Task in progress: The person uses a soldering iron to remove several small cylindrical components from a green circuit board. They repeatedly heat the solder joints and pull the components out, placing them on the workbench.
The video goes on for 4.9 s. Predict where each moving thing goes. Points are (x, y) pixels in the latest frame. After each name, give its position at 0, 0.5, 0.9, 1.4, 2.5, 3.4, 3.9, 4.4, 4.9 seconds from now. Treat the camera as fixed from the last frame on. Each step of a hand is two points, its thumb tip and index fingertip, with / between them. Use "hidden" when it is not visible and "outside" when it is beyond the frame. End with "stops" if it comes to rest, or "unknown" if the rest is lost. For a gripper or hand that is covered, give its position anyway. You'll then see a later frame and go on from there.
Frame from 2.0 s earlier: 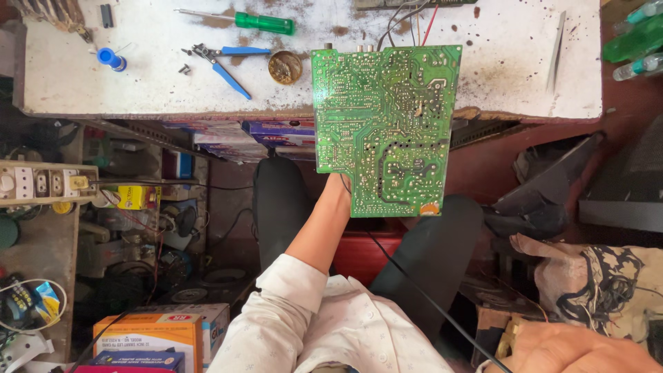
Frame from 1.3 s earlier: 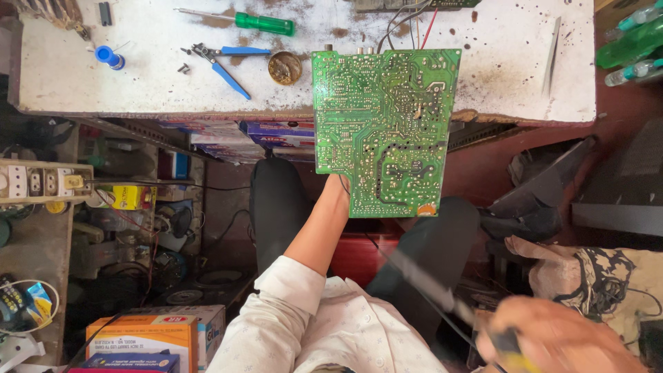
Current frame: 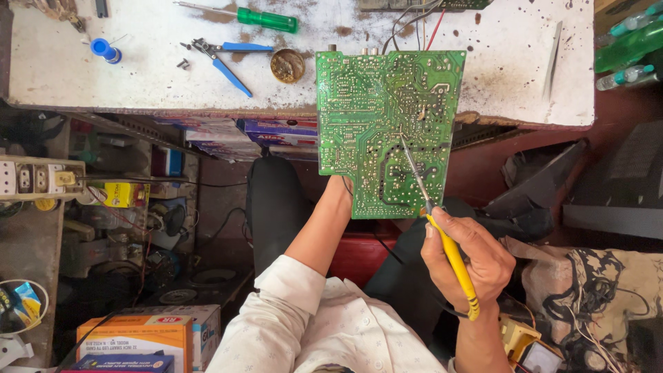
green circuit board: (388, 133) (388, 133) (387, 134) (386, 131) (392, 138) (500, 160) (450, 170) (383, 137) (378, 129)
yellow soldering iron: (437, 220) (428, 223) (421, 225) (433, 224) (491, 228) (527, 242) (498, 244) (518, 265) (492, 245)
left hand: (371, 122)/(389, 118) (370, 121)/(389, 116) (369, 118)/(387, 114) (369, 119)/(388, 114) (375, 125)/(393, 121) (435, 173)/(435, 157) (426, 170)/(428, 168) (377, 139)/(404, 141) (364, 141)/(385, 138)
right hand: (431, 224)/(440, 205) (419, 227)/(427, 209) (411, 234)/(416, 213) (426, 228)/(433, 211) (492, 245)/(503, 226) (492, 246)/(527, 245) (436, 261)/(496, 257) (541, 292)/(539, 260) outside

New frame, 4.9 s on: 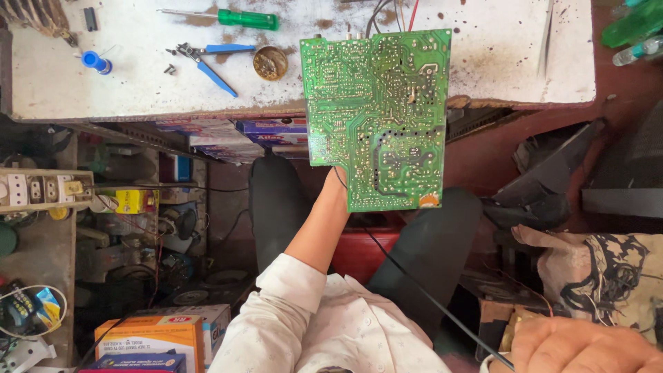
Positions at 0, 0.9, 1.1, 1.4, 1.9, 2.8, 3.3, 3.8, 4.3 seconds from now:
yellow soldering iron: (497, 231) (458, 204) (456, 202) (460, 201) (460, 196) (459, 194) (452, 196) (448, 202) (453, 208)
left hand: (364, 134)/(385, 129) (371, 124)/(394, 117) (371, 123)/(392, 119) (373, 125)/(393, 123) (371, 120)/(390, 117) (375, 120)/(396, 115) (372, 123)/(391, 119) (371, 118)/(391, 114) (370, 113)/(390, 107)
right hand: (636, 369)/outside (469, 214)/(467, 194) (467, 211)/(464, 192) (472, 208)/(468, 190) (476, 197)/(465, 185) (472, 196)/(462, 187) (462, 203)/(457, 188) (455, 210)/(452, 194) (459, 217)/(462, 199)

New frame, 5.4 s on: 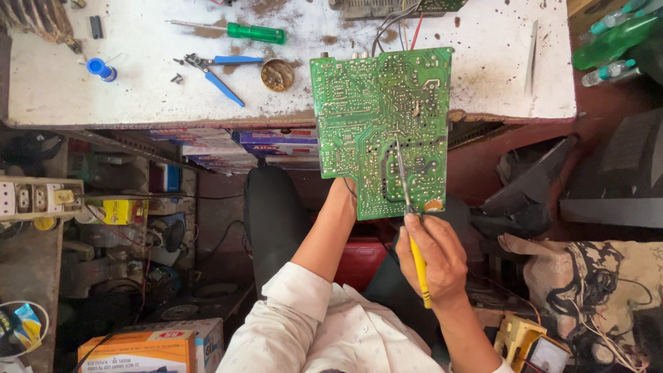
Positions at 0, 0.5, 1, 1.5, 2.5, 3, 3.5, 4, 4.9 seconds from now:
yellow soldering iron: (411, 220) (405, 219) (406, 216) (410, 218) (446, 215) (439, 213) (433, 216) stops
left hand: (369, 123)/(387, 117) (372, 125)/(389, 121) (381, 134)/(398, 133) (386, 141)/(402, 141) (381, 134)/(401, 135) (379, 135)/(398, 131) stops
right hand: (404, 227)/(410, 213) (395, 228)/(400, 212) (396, 228)/(401, 212) (399, 231)/(405, 213) (445, 226)/(453, 209) (441, 222)/(445, 205) (431, 219)/(437, 204) (423, 221)/(431, 203) (430, 223)/(435, 208)

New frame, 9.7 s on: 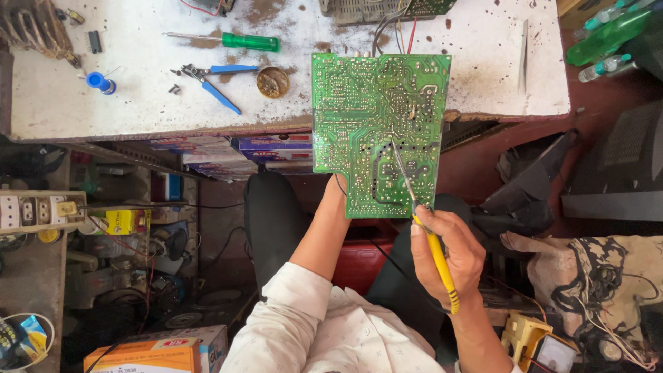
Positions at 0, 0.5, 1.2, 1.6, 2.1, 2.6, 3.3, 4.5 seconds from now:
green circuit board: (378, 134) (377, 135) (374, 135) (375, 137) (367, 136) (376, 130) (385, 77) (388, 79)
yellow soldering iron: (421, 222) (423, 221) (428, 220) (521, 180) (526, 179) (421, 206) (451, 160) (452, 159)
left hand: (370, 135)/(386, 133) (369, 134)/(387, 128) (369, 133)/(387, 131) (368, 126)/(387, 126) (363, 128)/(382, 129) (359, 125)/(379, 127) (252, 168)/(261, 173) (250, 173)/(249, 161)
right hand: (418, 227)/(422, 212) (421, 225)/(425, 211) (429, 227)/(433, 212) (541, 187)/(529, 171) (542, 192)/(536, 172) (385, 214)/(398, 207) (406, 172)/(426, 160) (405, 173)/(429, 158)

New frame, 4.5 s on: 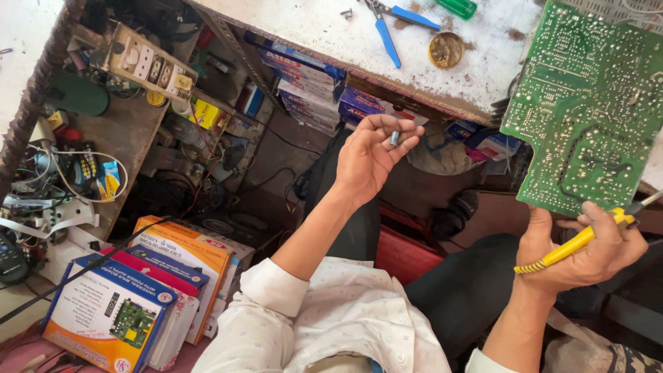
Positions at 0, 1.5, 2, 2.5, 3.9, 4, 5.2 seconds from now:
green circuit board: (587, 110) (585, 109) (586, 111) (588, 107) (561, 132) (562, 132) (609, 200)
yellow soldering iron: (613, 219) (610, 219) (607, 221) (607, 218) (586, 229) (577, 233) outside
small cylindrical capacitor: (395, 138) (401, 134) (401, 134) (399, 122) (416, 12) stops
left hand: (382, 135)/(390, 124) (407, 143)/(392, 115) (408, 143)/(393, 115) (402, 132)/(394, 110) (485, 147)/(521, 159) (491, 139)/(540, 152) (530, 251)/(523, 192)
right hand: (540, 209)/(587, 207) (536, 210)/(581, 209) (536, 212)/(582, 212) (539, 213)/(580, 211) (519, 212)/(565, 215) (515, 216)/(560, 223) outside

